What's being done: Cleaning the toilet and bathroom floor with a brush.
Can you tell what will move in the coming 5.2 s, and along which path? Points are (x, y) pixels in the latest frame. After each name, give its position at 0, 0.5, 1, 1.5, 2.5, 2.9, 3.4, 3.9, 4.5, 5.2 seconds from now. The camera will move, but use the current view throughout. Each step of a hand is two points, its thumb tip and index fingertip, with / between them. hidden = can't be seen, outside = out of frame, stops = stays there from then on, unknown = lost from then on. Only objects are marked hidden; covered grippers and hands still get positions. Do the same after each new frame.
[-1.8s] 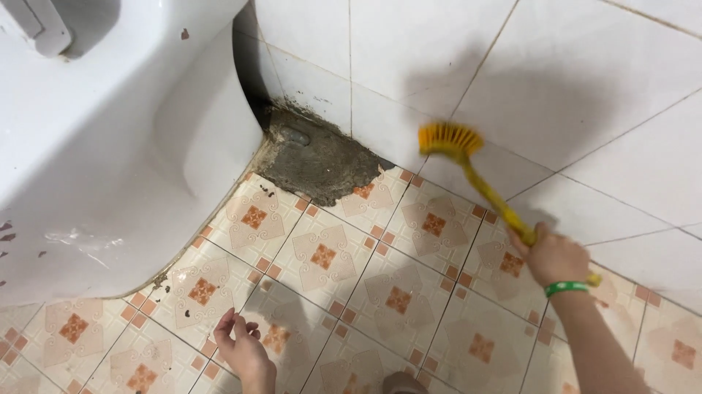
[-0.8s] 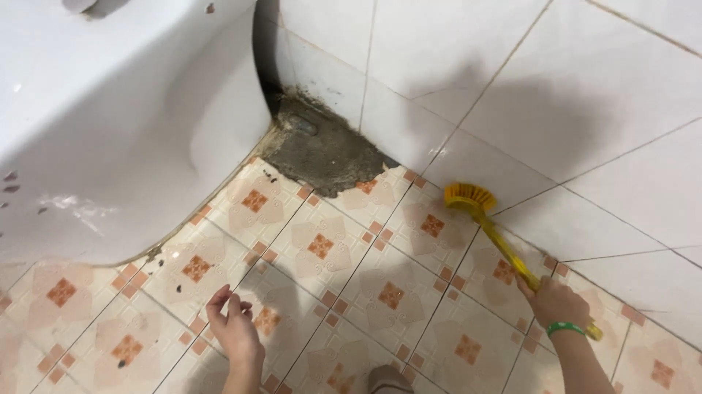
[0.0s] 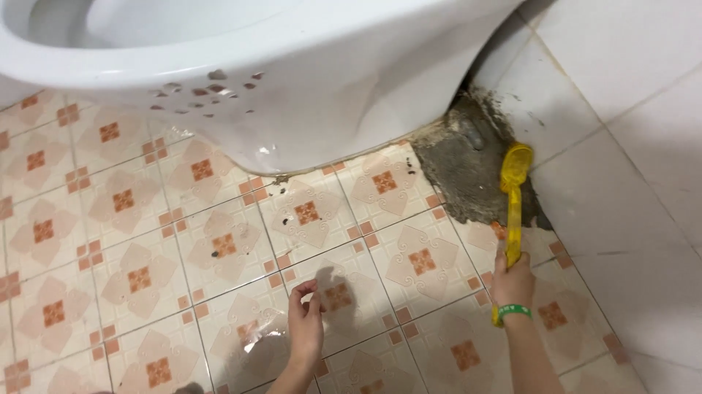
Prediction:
yellow long-handled scrub brush: (513, 224) (441, 148) (445, 134) (482, 146) (296, 154) (355, 204) (234, 211) (158, 272) (86, 306) outside
left hand: (314, 295)/(317, 284) (279, 279)/(287, 269) unknown
right hand: (501, 249)/(507, 261) (424, 184)/(418, 191) (405, 164)/(392, 179) (454, 214)/(455, 228) (336, 171)/(349, 153) (381, 221)/(385, 207) (246, 252)/(257, 234) (209, 290)/(213, 281) (139, 342)/(143, 319) (224, 268)/(220, 269)

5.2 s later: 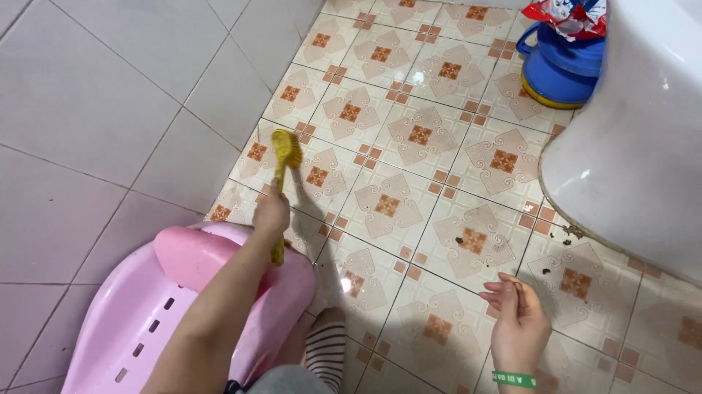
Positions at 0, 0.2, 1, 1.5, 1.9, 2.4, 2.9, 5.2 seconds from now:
yellow long-handled scrub brush: (279, 188) (403, 252) (250, 203) (444, 257) (491, 291) (553, 314) outside outside
left hand: (289, 197)/(292, 189) (384, 275)/(384, 235) (262, 214)/(262, 212) (417, 284)/(424, 282) (463, 298)/(475, 282) (521, 323)/(536, 311) outside outside
right hand: (507, 284)/(495, 277) (502, 278)/(491, 270) (613, 305)/(603, 293) outside outside outside outside/(516, 385) outside

